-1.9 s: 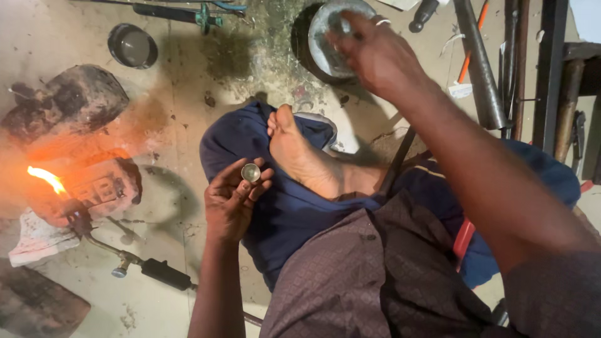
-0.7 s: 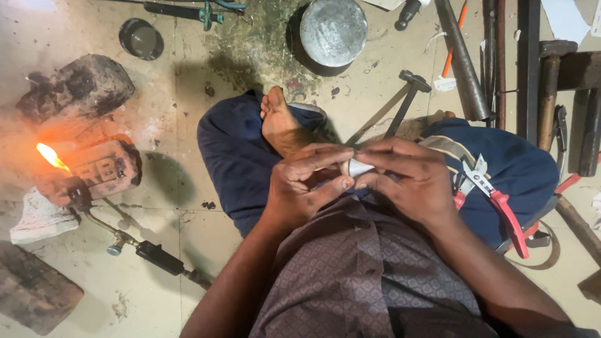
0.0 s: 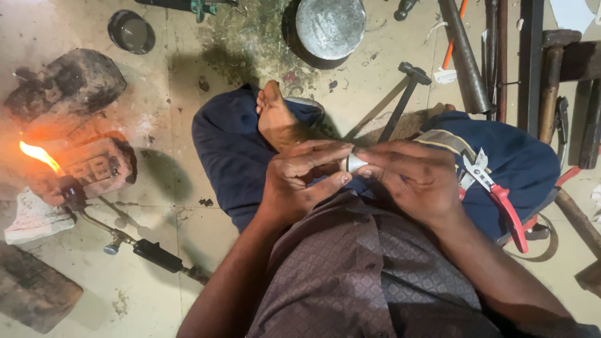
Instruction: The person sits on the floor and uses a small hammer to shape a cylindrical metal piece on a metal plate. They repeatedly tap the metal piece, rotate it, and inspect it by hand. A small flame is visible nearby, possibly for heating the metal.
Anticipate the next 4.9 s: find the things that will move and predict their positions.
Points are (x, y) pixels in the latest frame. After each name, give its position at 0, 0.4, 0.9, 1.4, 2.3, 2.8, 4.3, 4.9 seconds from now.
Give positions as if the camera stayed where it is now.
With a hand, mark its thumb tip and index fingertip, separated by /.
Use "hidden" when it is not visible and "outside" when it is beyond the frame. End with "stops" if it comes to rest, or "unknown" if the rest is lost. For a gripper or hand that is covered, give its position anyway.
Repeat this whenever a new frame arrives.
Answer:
small silver domed cap: (345, 163) (344, 168) (344, 172) (331, 163) (334, 167) (336, 170) (345, 161) (352, 166)
small silver cone: (356, 163) (354, 168) (354, 171) (341, 163) (342, 169) (343, 170) (346, 161) (363, 167)
left hand: (345, 177)/(346, 148) (345, 181)/(346, 152) (345, 185)/(346, 157) (330, 167)/(338, 148) (330, 171)/(341, 153) (333, 174)/(340, 153) (335, 167)/(347, 144) (348, 178)/(352, 153)
right hand: (370, 166)/(362, 153) (364, 171)/(361, 157) (367, 176)/(362, 160) (364, 172)/(357, 141) (363, 174)/(359, 162) (364, 171)/(356, 162) (378, 170)/(383, 144) (365, 184)/(373, 156)

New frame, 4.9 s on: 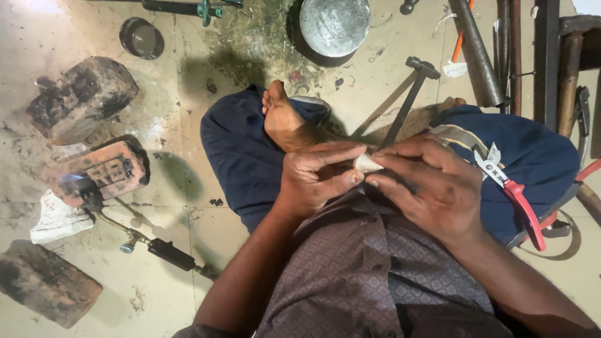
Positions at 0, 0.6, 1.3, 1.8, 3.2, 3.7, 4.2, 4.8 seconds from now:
small silver domed cap: (359, 163) (361, 170) (360, 173) (359, 178) (356, 167) (360, 172) stops
small silver cone: (369, 164) (371, 170) (371, 173) (371, 179) (364, 169) stops
left hand: (355, 176)/(358, 150) (362, 182)/(361, 155) (360, 187)/(362, 160) (359, 192)/(362, 165) (345, 158)/(366, 158) (349, 163)/(370, 166) (350, 164)/(369, 169) (345, 159)/(375, 165)
right hand: (371, 182)/(379, 153) (374, 179)/(380, 159) (377, 182)/(380, 164) (375, 189)/(380, 167) (380, 181)/(371, 160) (383, 178)/(376, 172) (383, 184)/(376, 171) (382, 199)/(383, 155)

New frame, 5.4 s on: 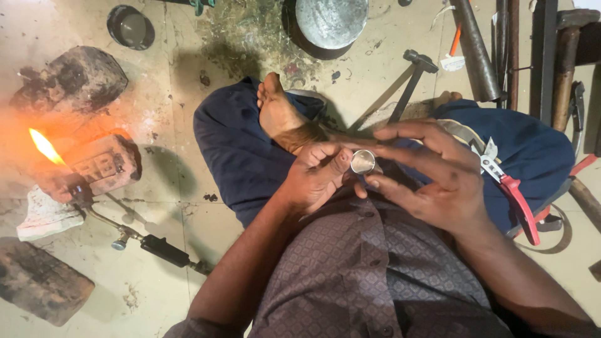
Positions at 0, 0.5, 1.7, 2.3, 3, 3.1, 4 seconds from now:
left hand: (344, 153)/(367, 153) (347, 156)/(370, 153) (343, 151)/(372, 153) (345, 153)/(370, 160) (355, 166)/(374, 144) (358, 166)/(374, 145) (347, 153)/(371, 147)
right hand: (370, 184)/(377, 148) (373, 173)/(373, 154) (383, 185)/(387, 139) (364, 190)/(368, 148) (367, 173)/(387, 147) (363, 178)/(386, 149) (373, 175)/(386, 156)

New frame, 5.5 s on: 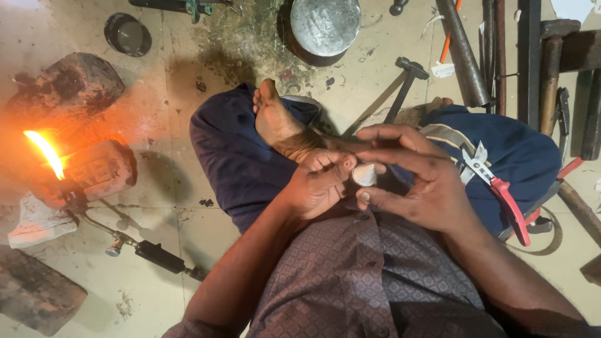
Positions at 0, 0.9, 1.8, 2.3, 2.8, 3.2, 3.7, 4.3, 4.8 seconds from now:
small silver domed cap: (358, 176) (364, 169) (358, 169) (357, 171) (358, 174) (358, 179) (359, 182) (359, 163) (332, 165)
small silver cone: (366, 175) (370, 169) (366, 168) (365, 170) (366, 173) (366, 179) (367, 181) (357, 150) (356, 134)
left hand: (346, 160)/(371, 166) (351, 172)/(365, 152) (351, 172)/(364, 152) (352, 175)/(364, 153) (354, 179)/(363, 159) (359, 181)/(365, 165) (360, 181)/(366, 165) (347, 169)/(361, 150) (330, 177)/(333, 152)
right hand: (363, 199)/(361, 154) (361, 190)/(379, 153) (372, 181)/(376, 158) (370, 182)/(375, 160) (372, 184)/(379, 162) (372, 190)/(380, 171) (372, 191)/(380, 178) (383, 185)/(399, 141) (389, 154)/(390, 135)

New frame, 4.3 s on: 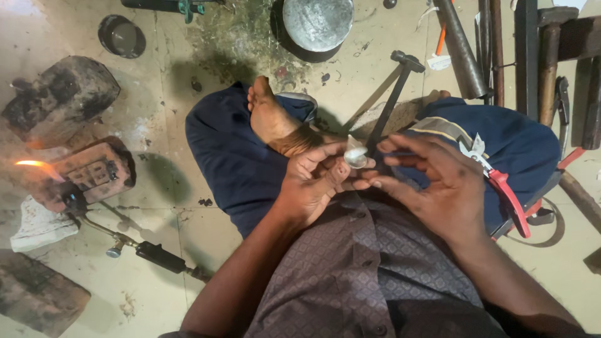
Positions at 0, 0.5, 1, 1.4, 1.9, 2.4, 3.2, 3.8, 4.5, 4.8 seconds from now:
small silver domed cap: (355, 158) (329, 160) (273, 142) (276, 146) (355, 154) hidden hidden hidden hidden hidden
small silver cone: (353, 146) (352, 129) (350, 115) (349, 106) (358, 149) (339, 138) (234, 54) hidden hidden (238, 52)
red-handled metal snips: (495, 177) (495, 177) (495, 177) (495, 177) (495, 177) (455, 180) (496, 246) (488, 259) hidden hidden
left hand: (344, 164)/(357, 145) (327, 173)/(330, 148) (272, 151)/(274, 132) (297, 154)/(301, 131) (344, 151)/(356, 134) (320, 140)/(333, 128) (240, 53)/(241, 41) (246, 59)/(249, 45) (236, 55)/(232, 42) (243, 57)/(233, 39)
right hand: (379, 180)/(394, 135) (385, 149)/(386, 129) (328, 108)/(309, 99) (344, 123)/(344, 100) (355, 164)/(368, 131) (469, 154)/(498, 140) (507, 233)/(533, 244) (547, 124)/(585, 109) (430, 43)/(429, 19) outside

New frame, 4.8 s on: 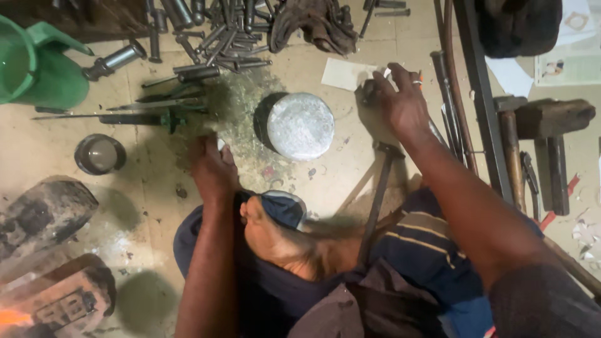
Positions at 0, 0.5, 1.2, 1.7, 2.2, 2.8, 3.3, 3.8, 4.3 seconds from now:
small dark hammer: (378, 197) (378, 197) (378, 197) (381, 187) (430, 216) (454, 234) (439, 247) (434, 236) (438, 218)
short steel ball-end punch: (369, 91) (369, 91) (307, 120) (311, 117) (309, 112) (299, 111) (301, 110) (310, 120) (305, 125)
flat notched silver sheet: (353, 75) (366, 55) (360, 69) stops
left hand: (226, 147)/(215, 132) (233, 147)/(223, 136) (252, 139)/(255, 127) (275, 125)/(283, 106) (296, 125)/(299, 105) (300, 119)/(295, 107) (293, 118)/(288, 105) (300, 126)/(297, 115) (274, 141)/(264, 109)
right hand: (378, 91)/(375, 66) (395, 73)/(397, 55) (323, 127)/(307, 114) (372, 190)/(391, 151) (427, 210)/(452, 171) (451, 222)/(477, 187) (439, 236)/(466, 200) (436, 227)/(455, 190) (442, 219)/(463, 179)

